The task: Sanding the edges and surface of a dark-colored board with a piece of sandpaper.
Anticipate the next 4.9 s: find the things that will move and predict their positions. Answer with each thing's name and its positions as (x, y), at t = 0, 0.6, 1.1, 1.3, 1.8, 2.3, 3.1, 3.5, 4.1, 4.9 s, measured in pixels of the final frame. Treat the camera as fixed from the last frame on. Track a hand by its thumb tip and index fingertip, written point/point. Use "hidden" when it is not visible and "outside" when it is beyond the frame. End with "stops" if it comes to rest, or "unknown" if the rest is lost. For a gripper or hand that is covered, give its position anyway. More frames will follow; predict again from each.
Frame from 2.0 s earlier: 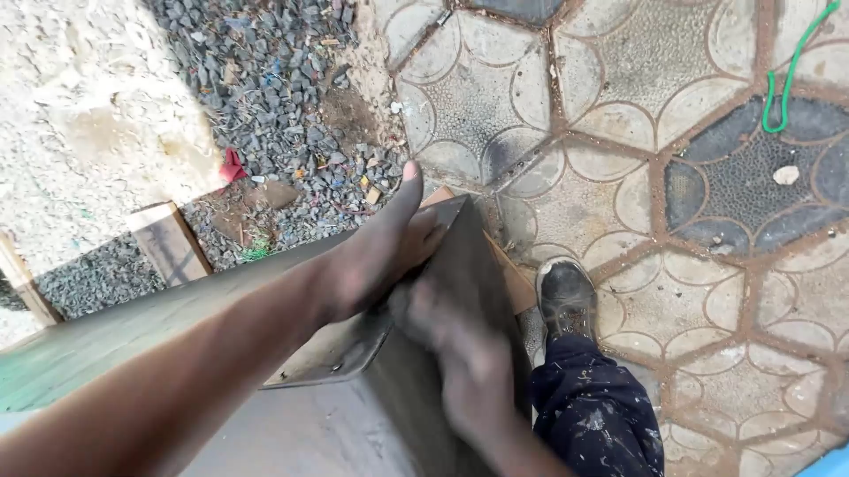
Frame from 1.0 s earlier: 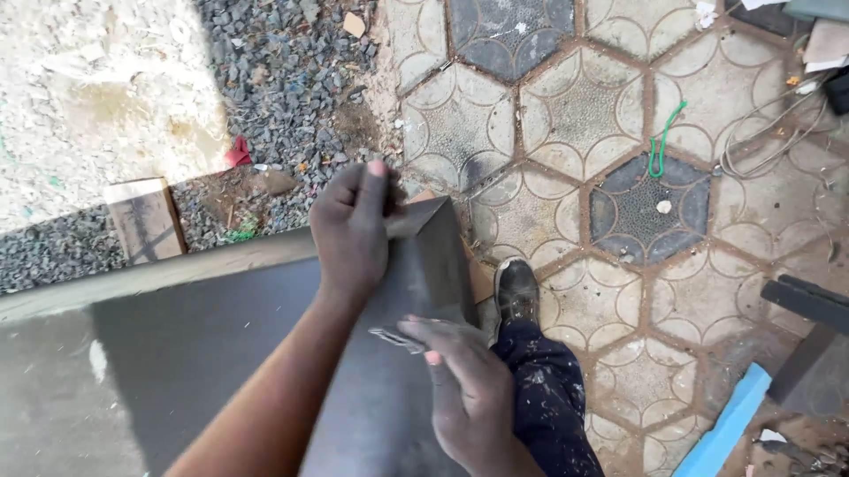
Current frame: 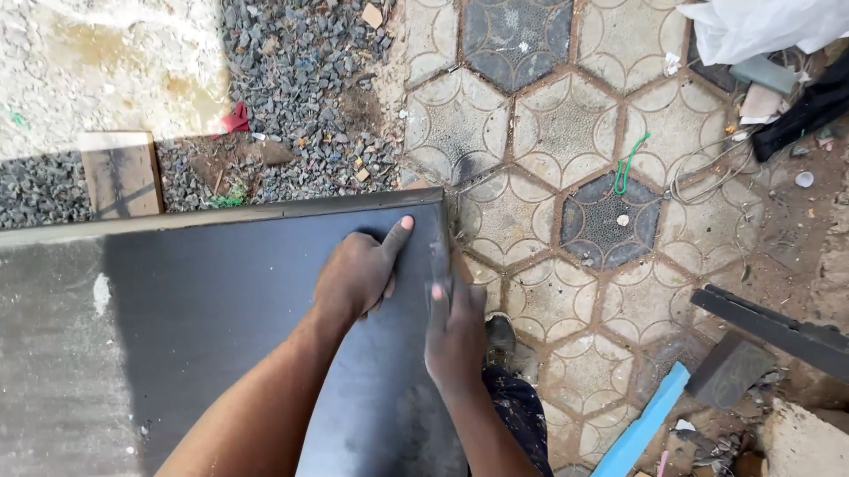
folded dark gray sandpaper: (440, 265) (446, 228) (441, 296) (455, 290) (457, 249) (461, 221) (458, 285) (460, 282) (445, 230) (452, 226)
left hand: (404, 218)/(384, 291) (416, 228)/(387, 291) (415, 227)/(388, 293) (416, 228)/(388, 296) (412, 226)/(395, 288) (423, 233)/(398, 283) (406, 224)/(400, 271) (417, 229)/(397, 278) (414, 227)/(396, 278) (404, 221)/(405, 268)
right hand: (440, 281)/(452, 257) (431, 224)/(451, 208) (448, 263)/(460, 251) (463, 249)/(465, 241) (445, 247)/(447, 235) (460, 228)/(460, 218) (448, 278)/(451, 279) (445, 271)/(446, 277) (423, 223)/(447, 206) (425, 217)/(451, 205)

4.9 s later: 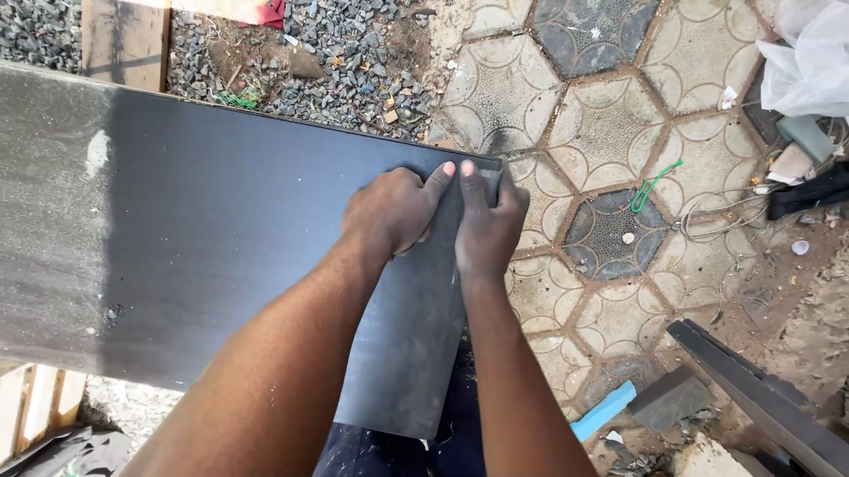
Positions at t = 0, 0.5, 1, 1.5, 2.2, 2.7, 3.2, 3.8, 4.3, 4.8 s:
folded dark gray sandpaper: (488, 186) (501, 166) (503, 153) (487, 195) (468, 204) (454, 152) (485, 188) (476, 131) (494, 185) (478, 190)
left hand: (442, 166)/(424, 217) (453, 170)/(430, 218) (450, 169)/(427, 217) (448, 173)/(427, 221) (435, 170)/(423, 221) (437, 171)/(413, 237) (437, 208)/(403, 252) (436, 205)/(411, 245) stops
right hand: (467, 168)/(489, 164) (511, 167)/(487, 186) (500, 137)/(501, 134) (491, 179)/(489, 163) (474, 177)/(480, 165) (441, 103)/(453, 93) (557, 108)/(575, 109) (473, 112)/(485, 101) (517, 143)/(532, 133) (474, 143)/(479, 136)

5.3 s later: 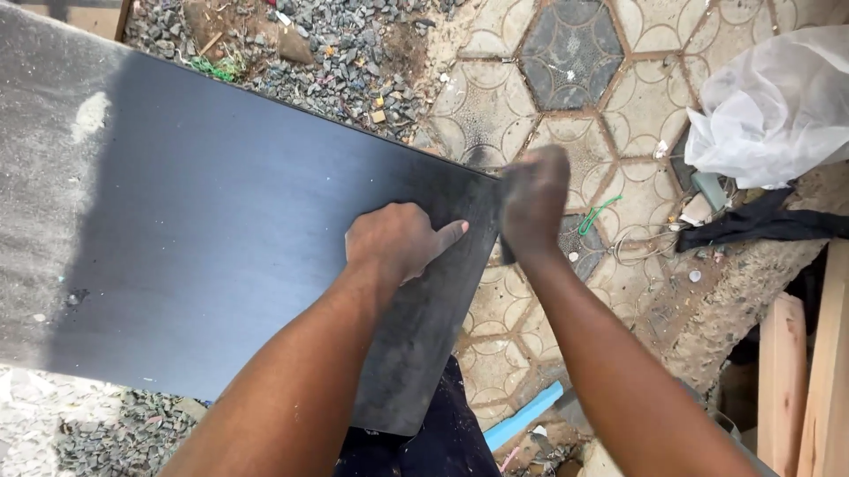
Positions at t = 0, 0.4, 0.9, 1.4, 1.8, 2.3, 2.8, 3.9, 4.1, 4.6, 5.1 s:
folded dark gray sandpaper: (505, 219) (474, 188) (447, 201) (476, 173) (501, 166) (470, 291) (487, 247) (490, 257) (473, 297) (503, 277) (506, 231)
left hand: (453, 225)/(421, 262) (453, 221)/(419, 261) (439, 225)/(414, 260) (438, 215)/(416, 256) (439, 213)/(420, 245) (445, 211)/(422, 240) (452, 214)/(417, 240) (456, 223)/(419, 246) (455, 222)/(420, 245) (435, 230)/(401, 257) (424, 202)/(400, 225)
right hand: (531, 149)/(523, 164) (469, 161)/(484, 165) (434, 187)/(452, 178) (491, 144)/(495, 155) (525, 141)/(526, 148) (510, 230)/(482, 241) (508, 191)/(510, 202) (511, 204)/(509, 219) (481, 276)/(487, 258) (485, 261)/(489, 246) (503, 212)/(497, 209)

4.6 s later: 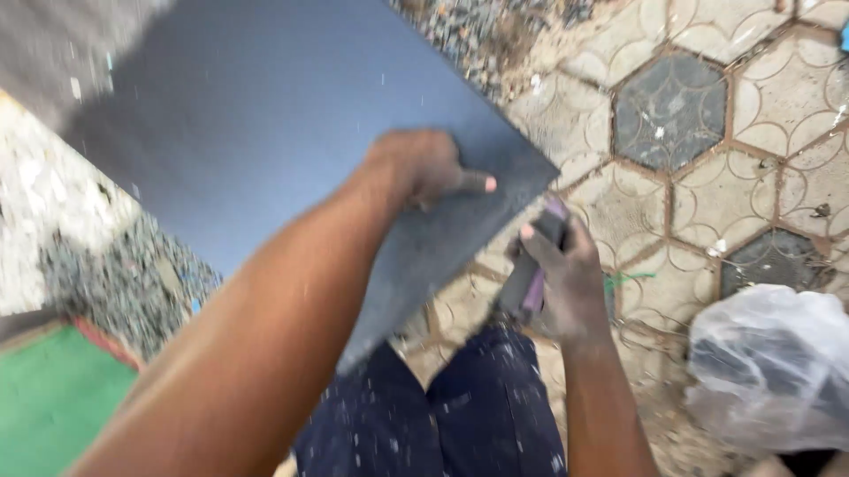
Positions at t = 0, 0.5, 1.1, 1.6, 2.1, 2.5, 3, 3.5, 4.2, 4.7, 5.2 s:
folded dark gray sandpaper: (533, 258) (556, 217) (557, 199) (564, 189) (527, 224) (510, 236) (557, 199) (540, 219) (542, 213) (561, 206) (548, 228)
left hand: (486, 183)/(439, 198) (487, 155)/(450, 174) (487, 170)/(468, 182) (551, 130)/(567, 108) (560, 130)/(566, 119) (557, 147)/(568, 122) (558, 145)/(564, 123) (550, 138)/(563, 122) (558, 133)/(569, 118) stops
right hand: (524, 231)/(533, 223) (563, 194)/(557, 192) (563, 188)/(569, 177) (558, 191)/(566, 194) (521, 226)/(525, 216) (505, 234)/(510, 236) (565, 185)/(561, 191) (533, 209)/(537, 209) (538, 208)/(549, 205) (572, 154)/(585, 164) (563, 175)/(569, 182)

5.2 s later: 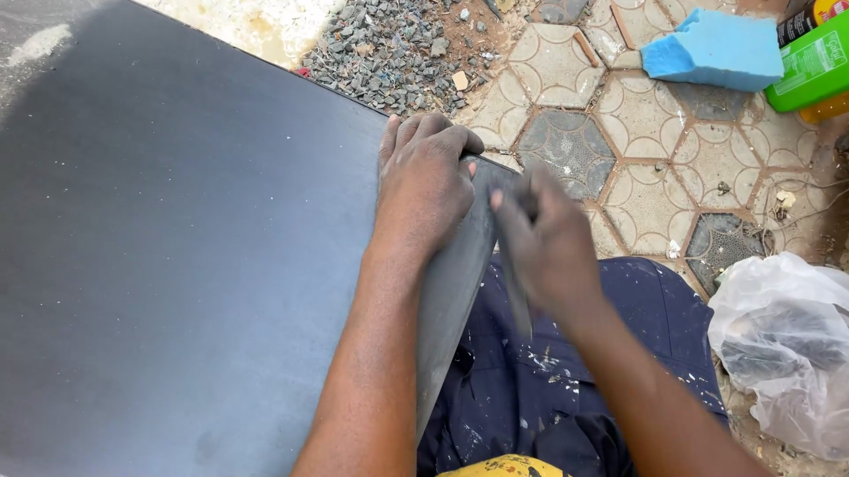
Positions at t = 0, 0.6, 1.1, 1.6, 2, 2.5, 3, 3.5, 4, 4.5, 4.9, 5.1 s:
folded dark gray sandpaper: (512, 265) (508, 249) (509, 247) (500, 288) (505, 255) (507, 241) (515, 265) (529, 252) (528, 264) (496, 270) (518, 269) (512, 258)
left hand: (467, 171)/(477, 154) (467, 167)/(487, 157) (482, 180)/(493, 155) (480, 181)/(484, 155) (498, 201)/(490, 162) (497, 188)/(491, 175) (492, 187)/(498, 177) (484, 184)/(498, 179) stops
right hand: (499, 200)/(507, 209) (501, 180)/(510, 193) (520, 188)/(520, 203) (491, 253)/(498, 262) (514, 216)/(514, 218) (512, 213)/(515, 210) (516, 207)/(514, 214) (523, 189)/(519, 196) (522, 224)/(517, 219) (516, 240)/(517, 213) (519, 222)/(514, 229) (501, 232)/(507, 243)

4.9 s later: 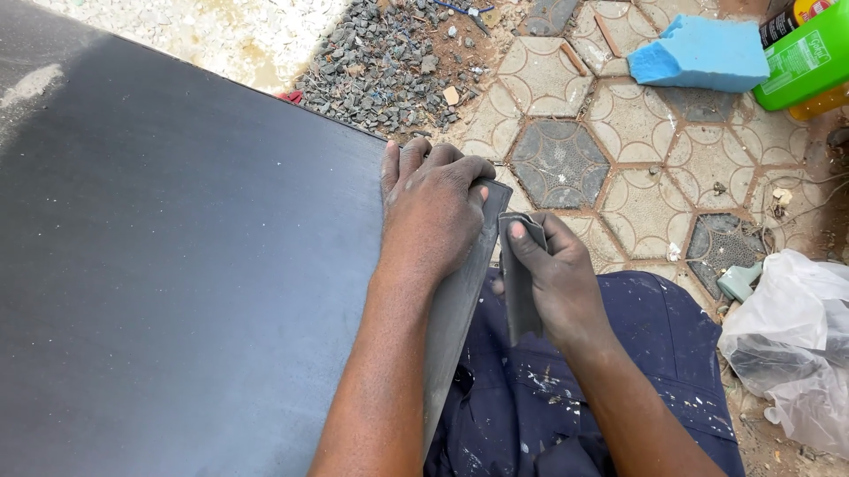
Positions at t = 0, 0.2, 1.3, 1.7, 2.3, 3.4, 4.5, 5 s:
folded dark gray sandpaper: (519, 274) (511, 263) (507, 263) (497, 219) (510, 256) (516, 256) (493, 266) (500, 256)
left hand: (478, 192)/(489, 183) (473, 191)/(489, 181) (468, 193)/(479, 178) (469, 192)/(482, 178) (473, 190)/(479, 176) (474, 195)/(483, 184) (495, 152)/(487, 188) (485, 166)/(486, 184)
right hand: (516, 227)/(511, 234) (499, 238)/(505, 249) (492, 230)/(510, 244) (490, 189)/(516, 198) (497, 217)/(517, 231) (504, 208)/(517, 226) (475, 241)/(494, 266) (498, 220)/(502, 253)

